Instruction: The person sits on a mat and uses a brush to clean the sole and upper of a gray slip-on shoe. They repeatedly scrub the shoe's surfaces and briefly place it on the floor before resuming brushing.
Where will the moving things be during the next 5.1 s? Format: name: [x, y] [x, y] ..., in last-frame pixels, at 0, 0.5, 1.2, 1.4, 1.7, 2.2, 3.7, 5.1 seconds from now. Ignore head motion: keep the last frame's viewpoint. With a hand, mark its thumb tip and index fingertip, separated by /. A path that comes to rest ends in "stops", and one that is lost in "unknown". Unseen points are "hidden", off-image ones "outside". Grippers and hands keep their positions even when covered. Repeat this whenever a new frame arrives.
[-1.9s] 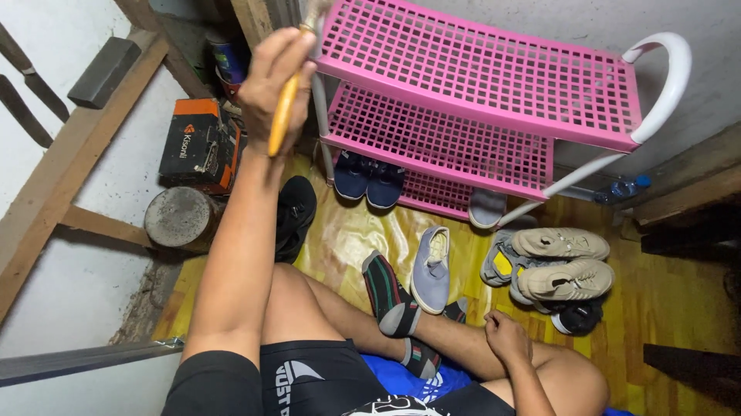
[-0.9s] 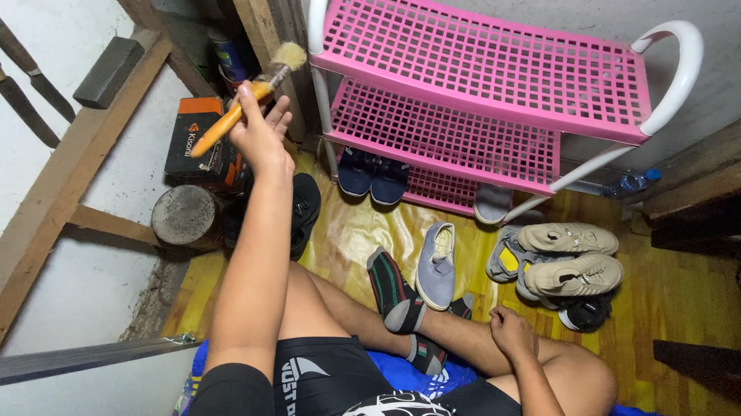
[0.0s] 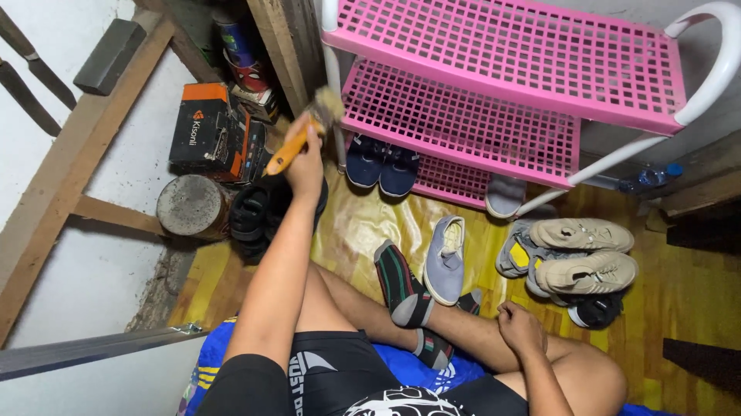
paintbrush with orange handle: [303, 134] [327, 132] [326, 152] [414, 189] [465, 237] [361, 157] [523, 304] [495, 302]
gray slip-on shoe: [445, 260] [445, 260] [445, 260] [445, 260] [445, 260] [445, 260] [441, 262] [419, 303]
left hand: [311, 128]/[307, 115] [336, 127]/[331, 112] [332, 148]/[326, 135] [432, 180]/[433, 188] [470, 245]/[475, 233] [374, 155]/[376, 148] [451, 228]/[459, 224] [392, 319]/[401, 289]
right hand: [503, 312]/[498, 310] [503, 314]/[498, 311] [503, 313]/[499, 311] [503, 314]/[498, 313] [504, 311]/[499, 309] [502, 311]/[497, 309] [510, 296]/[510, 291] [484, 299]/[486, 302]

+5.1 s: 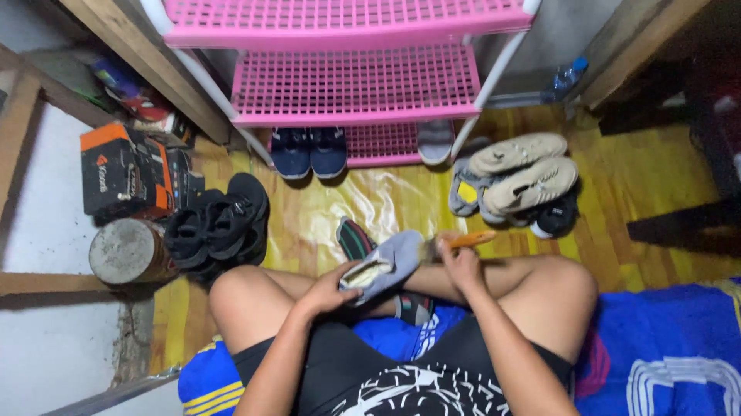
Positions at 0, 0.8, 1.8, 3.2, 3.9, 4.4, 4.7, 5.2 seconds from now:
paintbrush with orange handle: [456, 243] [407, 298] [420, 287] [411, 288] [410, 298] [416, 260] [402, 311] [411, 273]
left hand: [359, 292]/[361, 261] [381, 278]/[368, 267] [382, 258]/[373, 262] [377, 252]/[371, 257] stops
right hand: [444, 243]/[450, 246] [393, 295]/[387, 285] [412, 279]/[404, 269] [401, 277]/[392, 271] [397, 284]/[392, 270] [407, 252]/[403, 251] [392, 304]/[389, 301] [401, 265]/[396, 244]

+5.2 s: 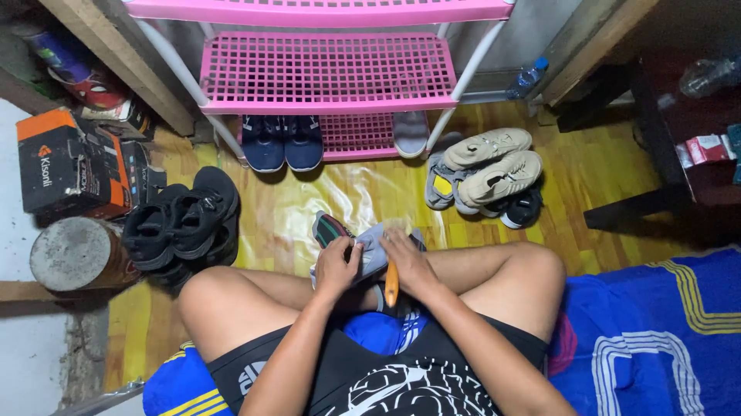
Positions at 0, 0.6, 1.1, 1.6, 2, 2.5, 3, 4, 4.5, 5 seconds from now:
paintbrush with orange handle: [394, 265] [394, 254] [392, 290] [391, 297] [393, 256] [394, 272] [393, 302] [407, 244] [402, 272] [396, 291]
right hand: [383, 257]/[378, 237] [386, 244]/[384, 221] [379, 284]/[374, 262] [376, 290]/[370, 270] [383, 248]/[379, 228] [383, 269]/[376, 247] [383, 295]/[372, 280] [399, 242]/[389, 232] [386, 278]/[382, 250] [386, 279]/[372, 265]

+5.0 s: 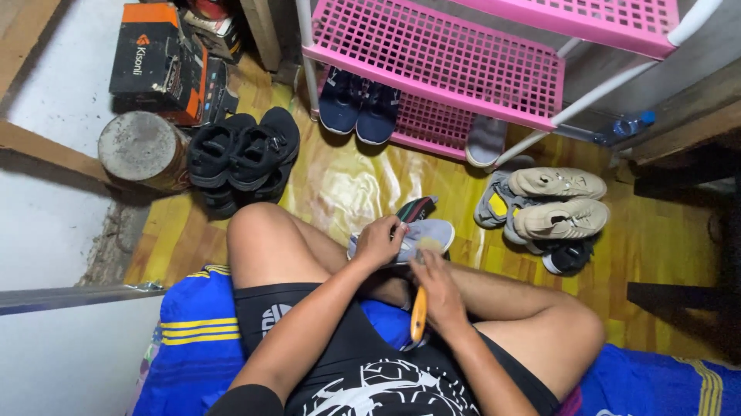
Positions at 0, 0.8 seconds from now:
paintbrush with orange handle: [423, 291] [430, 271]
right hand: [416, 276]/[407, 257] [422, 257]/[424, 235]

